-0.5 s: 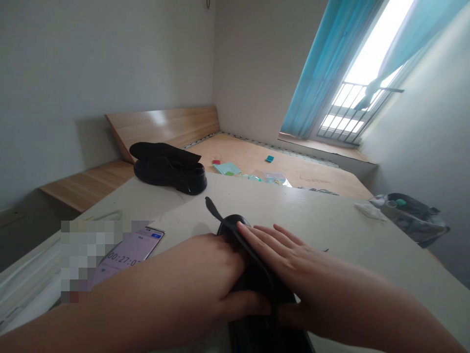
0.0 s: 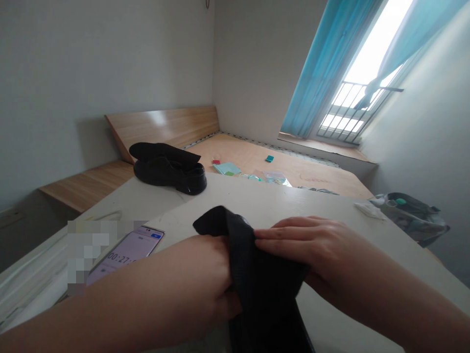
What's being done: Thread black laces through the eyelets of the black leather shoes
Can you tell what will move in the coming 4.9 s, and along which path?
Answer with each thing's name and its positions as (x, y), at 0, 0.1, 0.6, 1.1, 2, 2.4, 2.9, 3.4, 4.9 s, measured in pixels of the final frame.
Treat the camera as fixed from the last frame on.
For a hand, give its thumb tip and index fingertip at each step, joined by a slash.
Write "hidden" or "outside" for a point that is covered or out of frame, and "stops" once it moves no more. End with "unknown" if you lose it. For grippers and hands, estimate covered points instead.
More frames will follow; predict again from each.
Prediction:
black leather shoe: (268, 329) (246, 319) (241, 305) (243, 303) (251, 324) (253, 328) (252, 324) (252, 324) (244, 295)
black insole: (261, 270) (273, 280) (275, 286) (269, 274) (281, 287) (286, 288) (290, 297) (290, 297) (270, 284)
black shoelace: (282, 240) (282, 240) (282, 240) (282, 240) (284, 249) (286, 196) (327, 200) (273, 215) (215, 328)
left hand: (259, 290)/(264, 280) (252, 287)/(251, 285) (250, 252)/(230, 270) (252, 259)/(243, 269) (260, 286)/(264, 286) (259, 288)/(264, 285) (292, 274)/(270, 196) (271, 217)/(279, 251) (232, 242)/(226, 258)
right hand: (293, 252)/(249, 254) (304, 260)/(266, 266) (321, 305)/(260, 265) (310, 311)/(269, 325) (284, 255)/(275, 246) (284, 188)/(281, 191) (332, 190)/(342, 191) (275, 217)/(249, 202) (269, 280)/(261, 301)

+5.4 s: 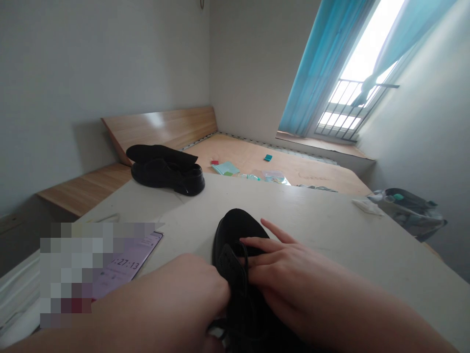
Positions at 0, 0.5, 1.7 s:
black leather shoe: (241, 299) (241, 299) (241, 310)
black insole: (264, 284) (267, 289) (270, 295)
left hand: (218, 332)/(219, 345) (207, 328)/outside (247, 250)/(236, 268)
right hand: (266, 284)/(248, 301) (263, 272)/(240, 276) (250, 276)/(254, 272)

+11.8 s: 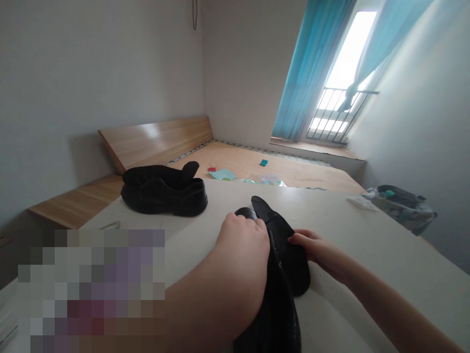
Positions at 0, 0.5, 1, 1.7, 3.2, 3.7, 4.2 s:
black leather shoe: (275, 304) (275, 304) (267, 283) (297, 292) (278, 284) (288, 293) (296, 302)
black insole: (285, 245) (286, 239) (289, 244) (281, 231) hidden hidden hidden
black shoelace: (243, 221) (231, 178) hidden hidden hidden hidden hidden
left hand: (251, 271)/(258, 242) (220, 176)/(209, 184) (265, 264)/(255, 232) (264, 234)/(258, 241) (248, 297)/(262, 230) stops
right hand: (286, 239)/(284, 243) (287, 238)/(280, 231) (295, 238)/(288, 234) (285, 245)/(290, 241) unknown

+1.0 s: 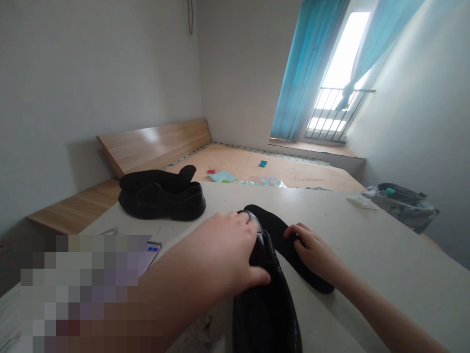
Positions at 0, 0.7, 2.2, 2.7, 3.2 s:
black leather shoe: (264, 289) (294, 299) (276, 290) (286, 300) (295, 309)
black insole: (289, 247) (280, 234) hidden hidden hidden
left hand: (262, 270)/(252, 237) (260, 239)/(255, 246) (245, 305)/(259, 235) stops
right hand: (294, 241)/(287, 237) (284, 248)/(289, 244) unknown

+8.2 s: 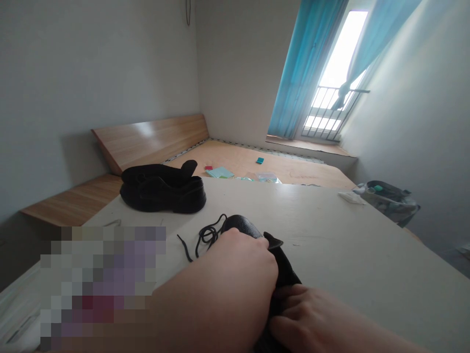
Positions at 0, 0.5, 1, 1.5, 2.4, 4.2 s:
black leather shoe: (273, 270) (260, 260) (247, 282) stops
black shoelace: (204, 237) (204, 237) (215, 245) (236, 198) (227, 186) (214, 232)
right hand: (277, 343)/outside outside/(249, 349) (242, 249)/(252, 274) (232, 197)/(232, 207) (235, 210)/(240, 224) (305, 173)/(297, 173)

